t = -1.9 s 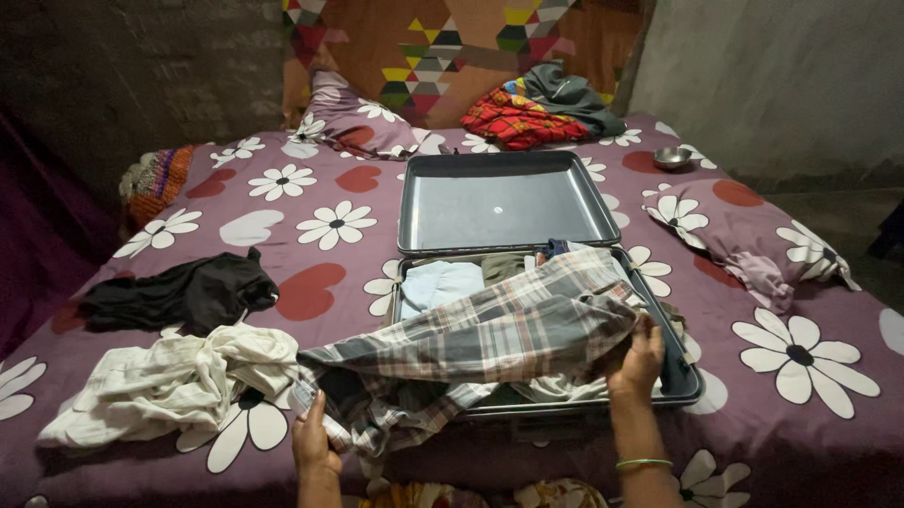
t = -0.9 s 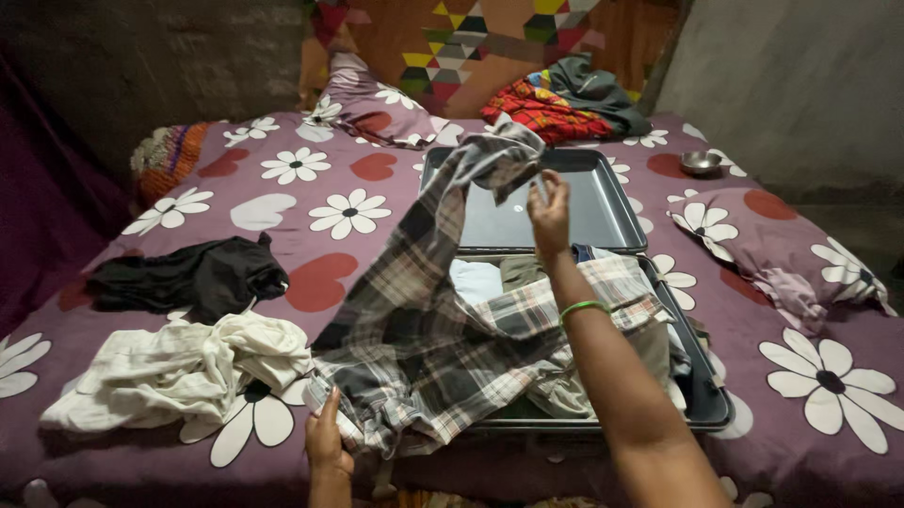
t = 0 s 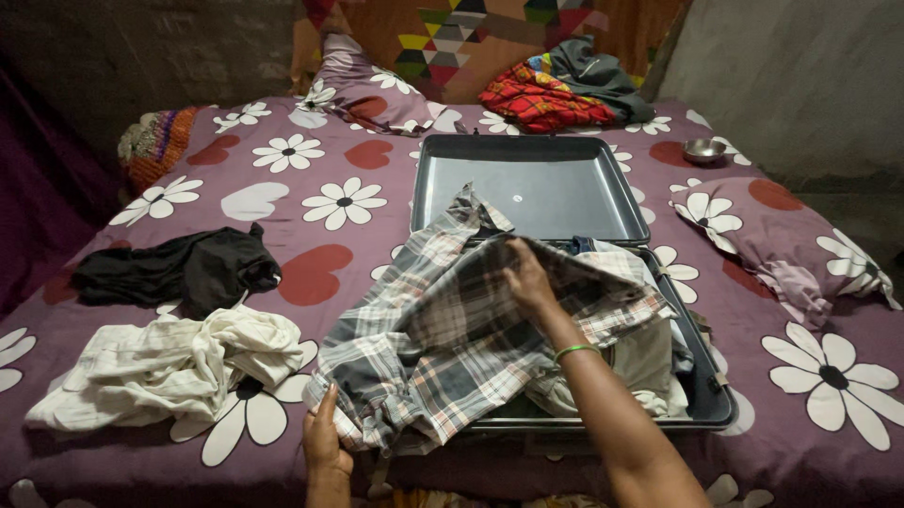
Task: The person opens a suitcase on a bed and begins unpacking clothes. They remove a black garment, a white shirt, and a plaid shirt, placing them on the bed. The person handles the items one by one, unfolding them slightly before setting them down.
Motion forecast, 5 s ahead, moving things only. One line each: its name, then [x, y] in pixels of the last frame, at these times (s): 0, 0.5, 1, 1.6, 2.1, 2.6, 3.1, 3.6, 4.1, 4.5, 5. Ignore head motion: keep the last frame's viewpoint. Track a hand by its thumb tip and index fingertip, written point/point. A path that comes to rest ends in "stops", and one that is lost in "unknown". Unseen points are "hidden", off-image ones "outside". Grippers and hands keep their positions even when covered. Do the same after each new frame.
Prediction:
grey and white plaid shirt: [452, 332] [451, 338] [456, 339] [463, 358] [459, 354] [463, 362] [464, 367] [469, 363] [466, 364] [468, 366] [483, 369]
left hand: [330, 387]/[338, 382] [327, 391]/[334, 385] [312, 395]/[323, 387] [315, 396]/[326, 390] [314, 396]/[324, 388] [323, 403]/[330, 392] [319, 404]/[325, 391] [301, 398]/[311, 385] [297, 409]/[315, 394] [295, 419]/[312, 401] [318, 413]/[337, 397]
right hand: [507, 271]/[512, 245] [513, 340]/[504, 326] [573, 331]/[562, 327] [655, 415]/[653, 412] [651, 351]/[636, 335] [558, 333]/[549, 321] [558, 347]/[537, 328] [554, 349]/[532, 334] [518, 351]/[503, 338] [536, 362]/[530, 360] [635, 427]/[621, 412]

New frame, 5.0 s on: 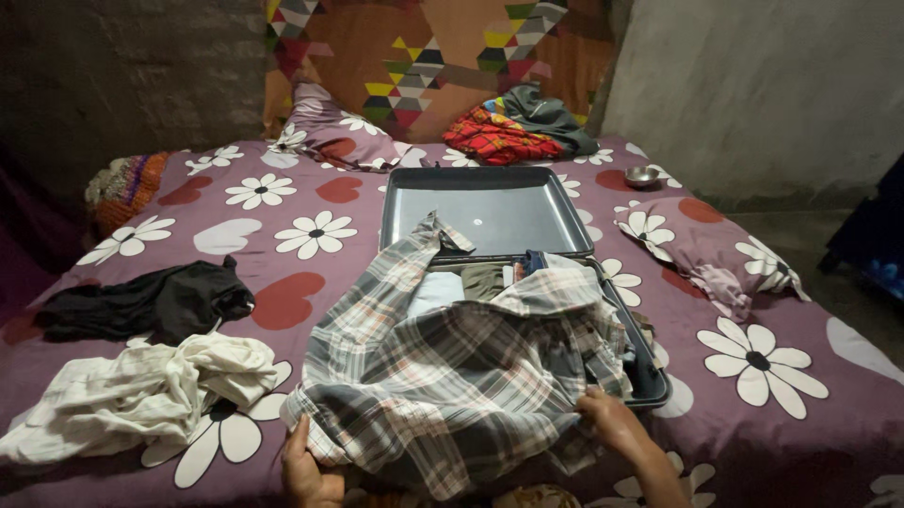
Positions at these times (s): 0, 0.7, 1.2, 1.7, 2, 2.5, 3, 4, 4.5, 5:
grey and white plaid shirt: [455, 370] [477, 361] [499, 379] [514, 373] [498, 337] [543, 255] [538, 273] [506, 281] [506, 389] [493, 396]
left hand: [303, 416]/[320, 403] [379, 376]/[375, 366] [380, 365]/[377, 356] [395, 350]/[394, 336] [383, 321]/[381, 306] [439, 297]/[395, 234] [355, 264]/[361, 250] [373, 196]/[381, 159] [432, 289]/[426, 273] [472, 362]/[474, 352]
right hand: [593, 415]/[580, 403] [604, 307]/[604, 302] [674, 373]/[694, 363] [459, 482]/[468, 446] [529, 340]/[524, 325] [709, 129]/[692, 132] [644, 159]/[637, 154] [723, 149]/[702, 135] [611, 280]/[611, 265] [505, 359]/[484, 338]

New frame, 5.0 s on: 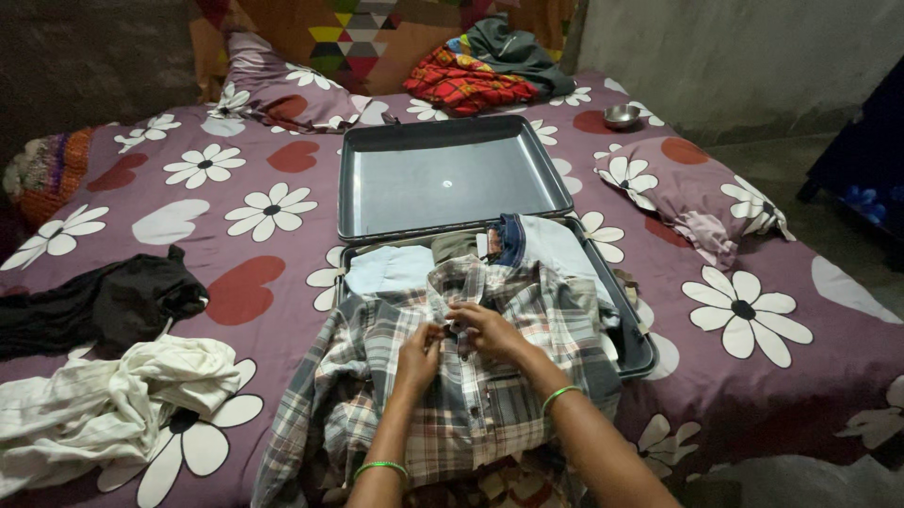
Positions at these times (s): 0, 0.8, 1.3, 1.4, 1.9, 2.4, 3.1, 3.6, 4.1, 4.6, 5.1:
grey and white plaid shirt: [459, 378] [452, 388] [450, 392] [450, 392] [451, 395] [450, 399] [456, 388] [452, 387] [459, 397] stops
left hand: [438, 341]/[439, 330] [438, 357]/[441, 346] [445, 360]/[444, 353] [444, 360]/[445, 353] [447, 361]/[450, 352] [437, 360]/[444, 363] [431, 349]/[433, 332] [441, 333]/[444, 334] [450, 340]/[450, 333] [458, 343]/[456, 336] [458, 340]/[460, 334]
right hand: [471, 336]/[447, 317] [452, 350]/[452, 338] [456, 356]/[455, 354] [456, 357]/[456, 349] [451, 355]/[452, 350] [446, 365]/[451, 356] [475, 325]/[474, 322] [474, 328]/[476, 317] [469, 352]/[461, 327] [477, 339]/[469, 333] [468, 340]/[465, 330]

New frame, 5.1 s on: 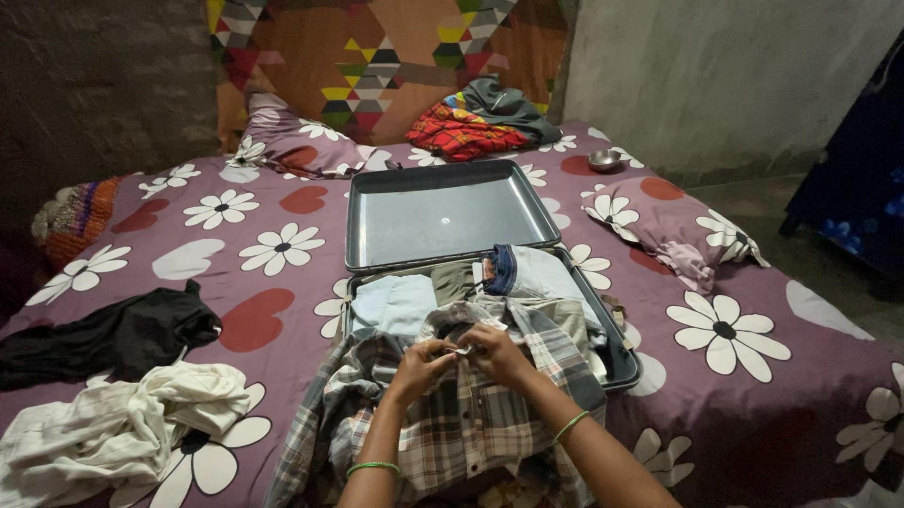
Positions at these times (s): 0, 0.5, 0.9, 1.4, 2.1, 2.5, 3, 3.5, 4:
left hand: [455, 357]/[457, 352] [456, 358]/[456, 364] [452, 348]/[453, 358] [458, 350]/[453, 360] [426, 344]/[421, 339] [454, 393]/[454, 383] [460, 388]/[459, 376] [457, 376]/[459, 366] [463, 375]/[459, 364]
right hand: [464, 357]/[462, 347] [460, 366]/[465, 355] [463, 363]/[463, 354] [472, 359]/[468, 349] [507, 336]/[500, 324] [516, 331]/[503, 308] [461, 384]/[454, 365] [472, 375]/[472, 364] [466, 373]/[468, 363]

